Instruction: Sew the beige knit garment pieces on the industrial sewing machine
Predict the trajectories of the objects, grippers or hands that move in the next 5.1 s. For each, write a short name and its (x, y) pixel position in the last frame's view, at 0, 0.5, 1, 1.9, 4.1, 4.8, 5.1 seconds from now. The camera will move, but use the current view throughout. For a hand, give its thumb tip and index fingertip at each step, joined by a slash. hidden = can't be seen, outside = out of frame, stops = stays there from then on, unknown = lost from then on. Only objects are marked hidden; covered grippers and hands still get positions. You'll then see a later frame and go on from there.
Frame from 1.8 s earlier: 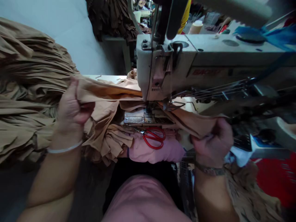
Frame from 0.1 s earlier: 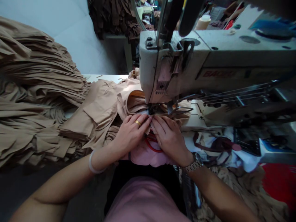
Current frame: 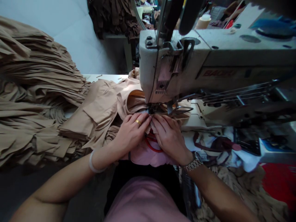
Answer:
beige knit garment piece: (131, 102) (131, 100) (132, 100) (131, 97) (135, 80) hidden hidden
beige knit garment piece: hidden hidden hidden hidden (117, 55) (134, 98) (129, 101)
left hand: (146, 126)/(152, 117) (145, 127)/(152, 120) (149, 125)/(152, 119) (148, 122)/(151, 116) (105, 31)/(107, 25) (100, 97)/(98, 102) (110, 104)/(106, 110)
right hand: (154, 129)/(151, 119) (154, 127)/(151, 118) (155, 124)/(150, 118) (158, 122)/(150, 115) unknown

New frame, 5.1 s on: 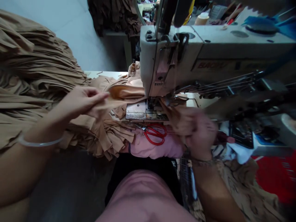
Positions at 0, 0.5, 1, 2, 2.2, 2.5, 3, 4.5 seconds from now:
left hand: (112, 98)/(108, 104) (142, 122)/(151, 116) (143, 123)/(152, 116) (143, 122)/(149, 113) (144, 120)/(150, 112) (146, 122)/(151, 114) (146, 121)/(150, 114) (146, 120)/(151, 115)
right hand: (191, 116)/(178, 111) (164, 122)/(157, 115) (159, 123)/(156, 113) (162, 126)/(162, 111) (170, 123)/(165, 112) (163, 122)/(160, 113) (153, 122)/(150, 112) (154, 120)/(149, 114)

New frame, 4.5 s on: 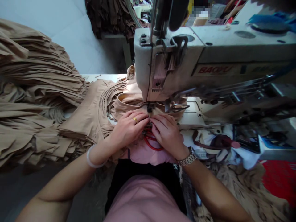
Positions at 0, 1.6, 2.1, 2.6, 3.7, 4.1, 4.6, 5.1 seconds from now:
beige knit garment piece: hidden (88, 105) (108, 98) (130, 95) (133, 102) (131, 100) stops
left hand: (145, 125)/(150, 120) (117, 83)/(117, 80) (130, 70)/(125, 70) (102, 110)/(109, 104) unknown
right hand: (154, 125)/(148, 120) (166, 115)/(162, 109) unknown

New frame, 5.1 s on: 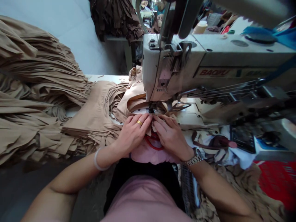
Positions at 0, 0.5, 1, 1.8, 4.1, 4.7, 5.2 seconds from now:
beige knit garment piece: hidden hidden hidden hidden (133, 99) (135, 91) (136, 96)
left hand: (145, 126)/(151, 116) (145, 125)/(151, 115) (148, 127)/(152, 121) (144, 118)/(150, 114) (117, 97)/(122, 96) (114, 100)/(119, 96) (101, 112)/(99, 112)
right hand: (157, 129)/(151, 121) (156, 127)/(152, 116) (157, 127)/(152, 122) (158, 120)/(151, 114) (185, 122)/(185, 117) (192, 125)/(196, 120) (198, 131)/(197, 131)

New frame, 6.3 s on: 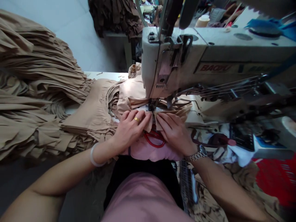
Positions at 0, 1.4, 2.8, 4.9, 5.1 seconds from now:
left hand: (144, 124)/(150, 114) (145, 121)/(150, 112) (148, 120)/(150, 112) (115, 96)/(116, 94) (116, 109)/(114, 108)
right hand: (161, 127)/(155, 117) (154, 122)/(151, 112) (157, 120)/(151, 112) (184, 115)/(184, 114) (187, 144)/(189, 142)

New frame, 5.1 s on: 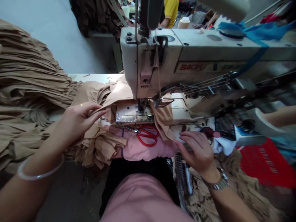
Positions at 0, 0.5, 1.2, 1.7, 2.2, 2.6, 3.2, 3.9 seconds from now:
beige knit garment piece: (123, 94) (125, 96) (121, 101) (123, 100) (122, 100) (122, 100) stops
left hand: (105, 112)/(103, 111) (102, 117)/(105, 115) (55, 95)/(66, 98) (130, 123)/(136, 117) (135, 125)/(141, 116) (137, 125)/(142, 116) (136, 124)/(142, 115) (137, 121)/(141, 112)
right hand: (178, 140)/(179, 138) (159, 129)/(158, 126) (201, 112)/(187, 113) (160, 123)/(154, 119) (149, 126)/(145, 117) (146, 126)/(142, 115) (147, 125)/(142, 115) (145, 121)/(142, 112)

